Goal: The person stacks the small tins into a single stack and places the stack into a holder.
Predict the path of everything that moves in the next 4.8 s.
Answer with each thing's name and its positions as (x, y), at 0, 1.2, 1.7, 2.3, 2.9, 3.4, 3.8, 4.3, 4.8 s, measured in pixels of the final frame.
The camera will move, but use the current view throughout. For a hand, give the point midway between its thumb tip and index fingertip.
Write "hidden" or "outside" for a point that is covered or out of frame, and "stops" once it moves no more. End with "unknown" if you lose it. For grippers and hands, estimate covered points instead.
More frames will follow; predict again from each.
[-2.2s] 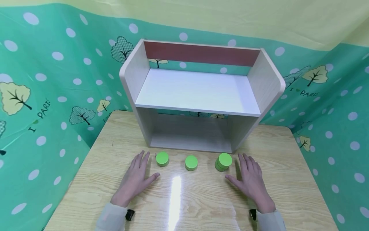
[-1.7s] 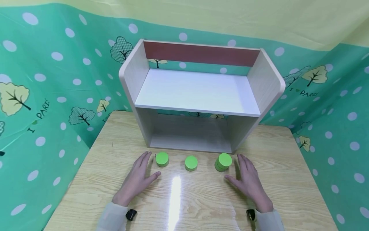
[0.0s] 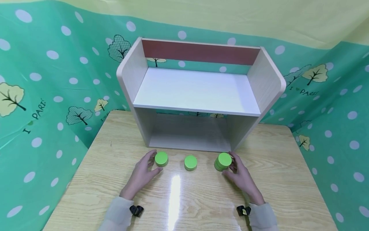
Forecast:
small green round tin: (161, 159) (161, 159) (162, 159) (163, 159) (165, 157) (169, 156) (172, 155) (178, 154) (185, 153)
left hand: (156, 161) (157, 159) (157, 159) (158, 158) (160, 157) (164, 156) (167, 155) (175, 153) (181, 151)

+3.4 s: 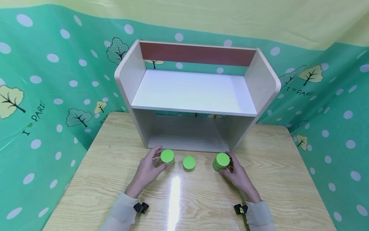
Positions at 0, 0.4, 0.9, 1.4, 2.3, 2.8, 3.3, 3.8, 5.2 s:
small green round tin: (167, 157) (171, 156) (177, 154) (183, 153) (193, 152) (200, 151) (208, 151) (213, 151) (224, 156)
left hand: (162, 156) (166, 155) (173, 153) (179, 152) (190, 150) (196, 149) (205, 149) (211, 149) (224, 153)

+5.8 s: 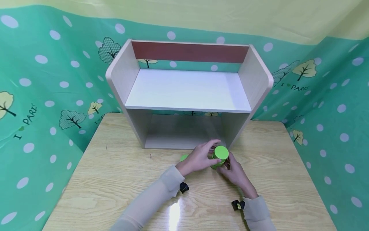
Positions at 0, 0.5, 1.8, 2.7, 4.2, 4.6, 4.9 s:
left hand: (219, 152) (214, 151) (189, 153) (184, 158) stops

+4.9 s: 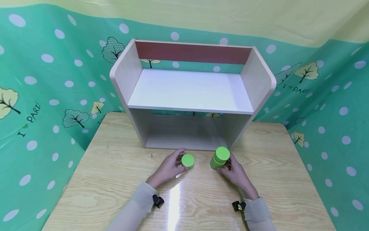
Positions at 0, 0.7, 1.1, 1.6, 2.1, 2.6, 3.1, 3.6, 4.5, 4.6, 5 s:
small green round tin: (188, 161) (190, 157) (191, 155) (194, 151) (197, 149) (201, 147) (207, 144) (213, 144) (224, 148) stops
left hand: (185, 160) (187, 155) (189, 154) (191, 149) (194, 147) (199, 145) (205, 142) (212, 142) (224, 145) stops

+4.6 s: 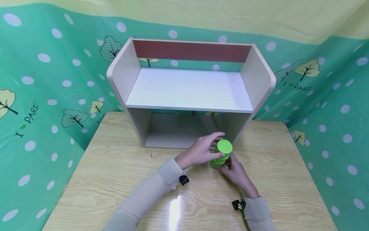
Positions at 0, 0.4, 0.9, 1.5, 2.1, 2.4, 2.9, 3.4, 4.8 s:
left hand: (224, 145) (225, 146) (224, 146) (213, 149) (209, 152) (208, 153) (208, 155) (211, 157) (214, 158)

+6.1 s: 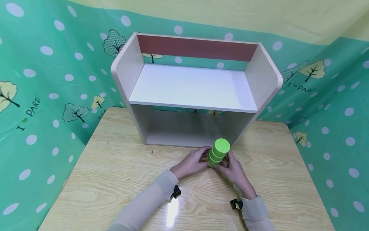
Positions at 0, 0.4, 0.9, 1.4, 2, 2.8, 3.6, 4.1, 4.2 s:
small green round tin: (217, 153) (214, 152) (210, 152) (203, 151) (196, 151) (193, 149) (196, 144) (197, 141) (197, 140)
small green round tin: (221, 147) (218, 146) (213, 145) (206, 144) (199, 144) (195, 141) (198, 136) (199, 132) (200, 130)
taller green round tin: (213, 160) (210, 160) (207, 160) (201, 159) (194, 159) (191, 158) (193, 155) (194, 152) (194, 151)
left hand: (210, 157) (207, 157) (203, 157) (196, 156) (189, 156) (186, 154) (187, 150) (188, 147) (188, 147)
right hand: (217, 159) (214, 158) (210, 157) (204, 156) (197, 156) (194, 155) (196, 152) (198, 148) (198, 148)

